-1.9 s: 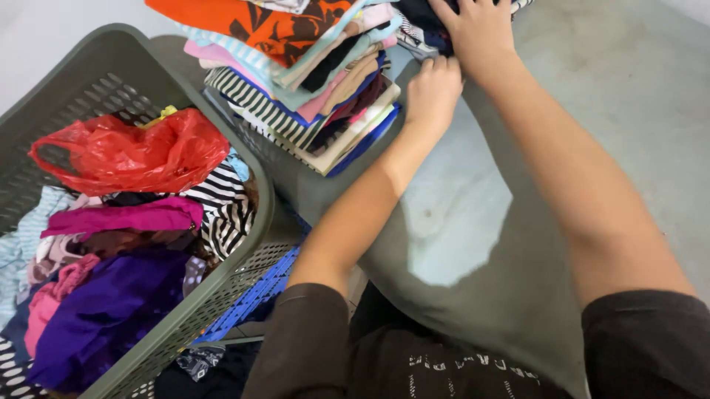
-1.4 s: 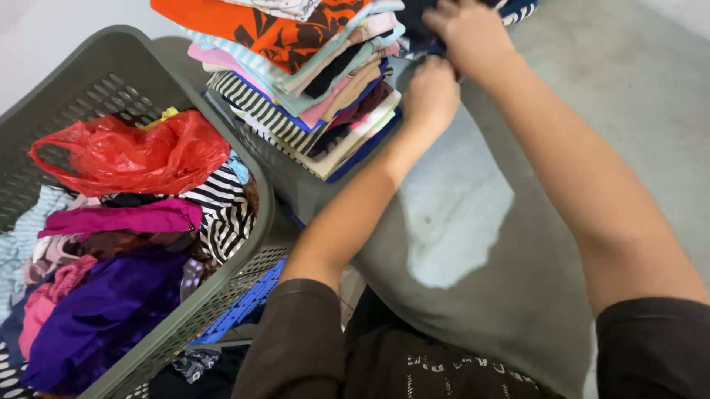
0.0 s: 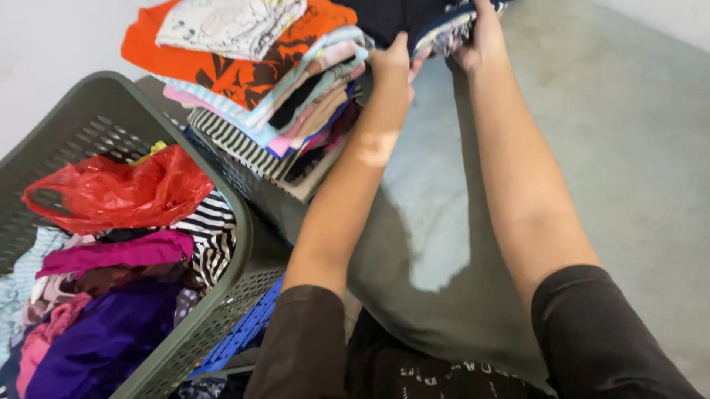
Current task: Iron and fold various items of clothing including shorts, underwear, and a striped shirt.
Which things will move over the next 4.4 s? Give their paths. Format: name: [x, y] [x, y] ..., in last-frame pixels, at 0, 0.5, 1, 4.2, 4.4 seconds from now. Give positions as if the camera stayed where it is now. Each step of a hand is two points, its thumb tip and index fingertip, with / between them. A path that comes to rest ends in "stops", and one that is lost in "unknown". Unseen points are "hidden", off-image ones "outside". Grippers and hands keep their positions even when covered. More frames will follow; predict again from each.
purple shorts: [109, 338] [109, 338] [109, 338] hidden [687, 129]
left hand: [403, 31]/[370, 45] [443, 60]/[441, 77] [421, 33]/[409, 8] unknown

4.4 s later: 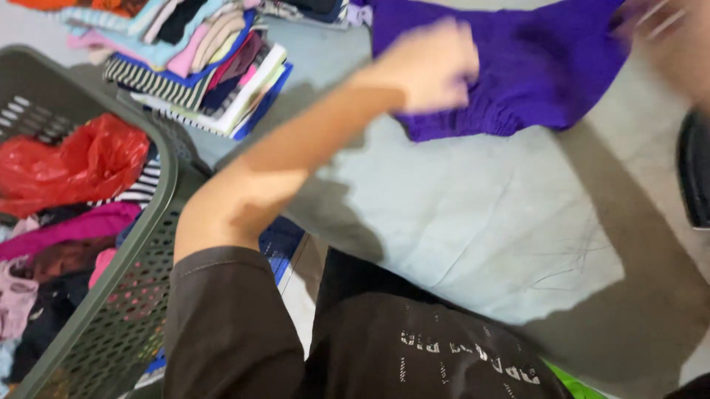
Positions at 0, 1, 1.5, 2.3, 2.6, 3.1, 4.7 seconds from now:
purple shorts: [510, 69] [544, 0] [535, 50] [521, 118] [542, 127] [545, 127] [543, 139]
black iron with wooden handle: [697, 172] [697, 172] [697, 172] [697, 172] [697, 172] outside hidden
right hand: [629, 75]/[629, 66] [695, 11]/outside unknown

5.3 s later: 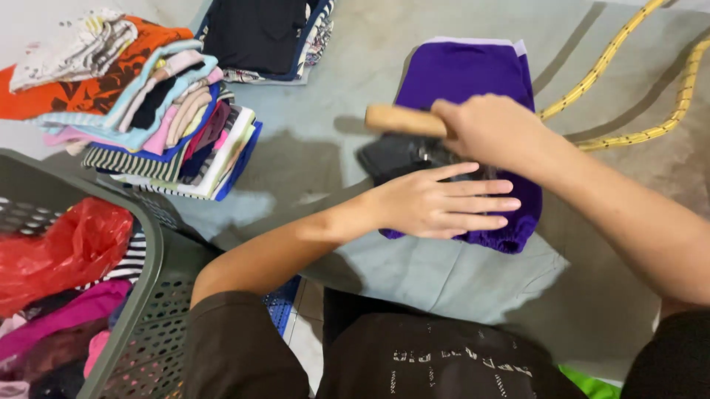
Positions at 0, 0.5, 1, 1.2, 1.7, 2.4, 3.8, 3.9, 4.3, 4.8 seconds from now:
purple shorts: [466, 94] [459, 129] [469, 131] [465, 128] [463, 140] [475, 134] [461, 122] [467, 122] [471, 116] [512, 115]
black iron with wooden handle: [422, 150] [529, 64] [631, 94] [631, 94] [631, 94] [629, 93] [578, 125] [613, 129] [633, 153] [633, 153]
left hand: [458, 226]/[504, 218] [433, 238]/[473, 202] [387, 226]/[408, 199] [393, 226]/[421, 204] [416, 97]/[428, 98] [455, 129]/[470, 89] [415, 120]/[415, 67] [410, 121]/[397, 68] [395, 131]/[399, 106] [402, 73]/[408, 26]
right hand: [451, 136]/[446, 122] [553, 31]/[552, 19] unknown

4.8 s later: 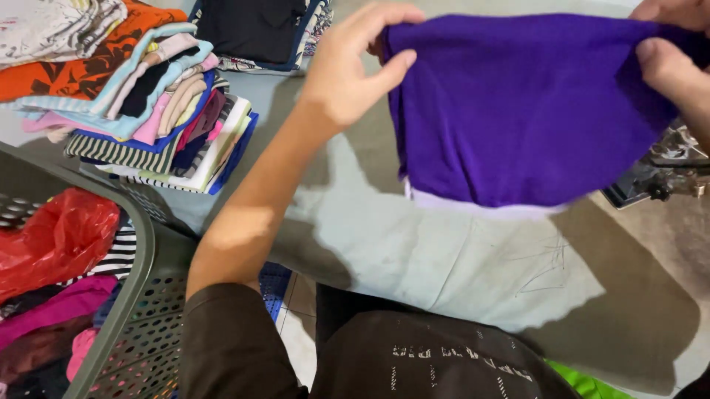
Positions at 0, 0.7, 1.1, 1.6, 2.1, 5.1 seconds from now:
purple shorts: [521, 111] [465, 134] [440, 155] [429, 139] [461, 132] hidden
black iron with wooden handle: [660, 166] [625, 135] [443, 132] [447, 111] [632, 125] hidden
left hand: [412, 65]/[421, 17] [403, 171]/[410, 153] [387, 174]/[381, 166] [409, 183]/[418, 157] [400, 138]/[369, 144] [114, 241]/[133, 230]
right hand: [628, 50]/[625, 51] [662, 118]/[689, 95] [478, 112]/[484, 77] [477, 89]/[481, 52] [624, 130]/[643, 116] [106, 222]/[112, 226]

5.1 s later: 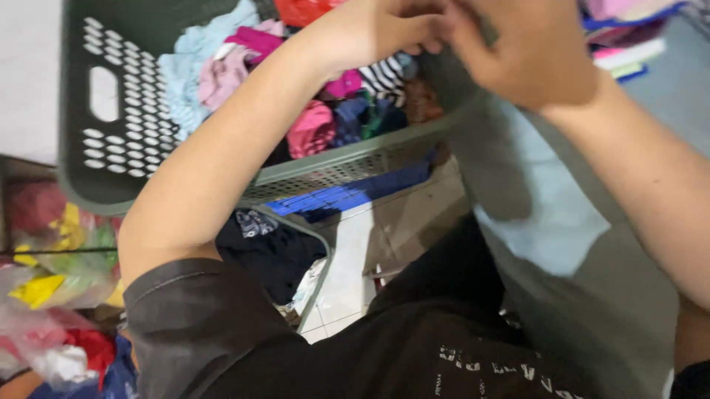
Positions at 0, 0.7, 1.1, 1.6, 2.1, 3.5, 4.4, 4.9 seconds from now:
pink underwear: [312, 130] [313, 167] [351, 68] [461, 44] outside outside outside outside
left hand: [449, 28]/[462, 30] [314, 162]/[331, 134] [364, 23]/[354, 24] unknown
right hand: [483, 12]/[480, 20] [382, 111]/[376, 99] [376, 66]/[380, 35] [534, 66]/[534, 55] outside outside outside outside

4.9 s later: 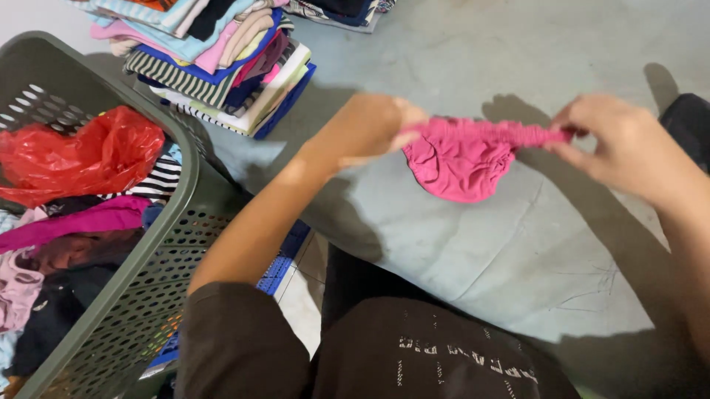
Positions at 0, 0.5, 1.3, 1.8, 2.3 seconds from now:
black iron with wooden handle: [690, 122] [690, 122] [690, 122] [690, 122] [622, 177]
pink underwear: [464, 155] [458, 164] [459, 144] [459, 138] [466, 138]
left hand: [415, 134]/[419, 118] [451, 213]/[451, 182] [431, 123]/[445, 113] [467, 178]/[470, 141] [472, 183]/[476, 132]
right hand: [553, 139]/[560, 123] [484, 202]/[495, 176] [522, 187]/[516, 151] unknown

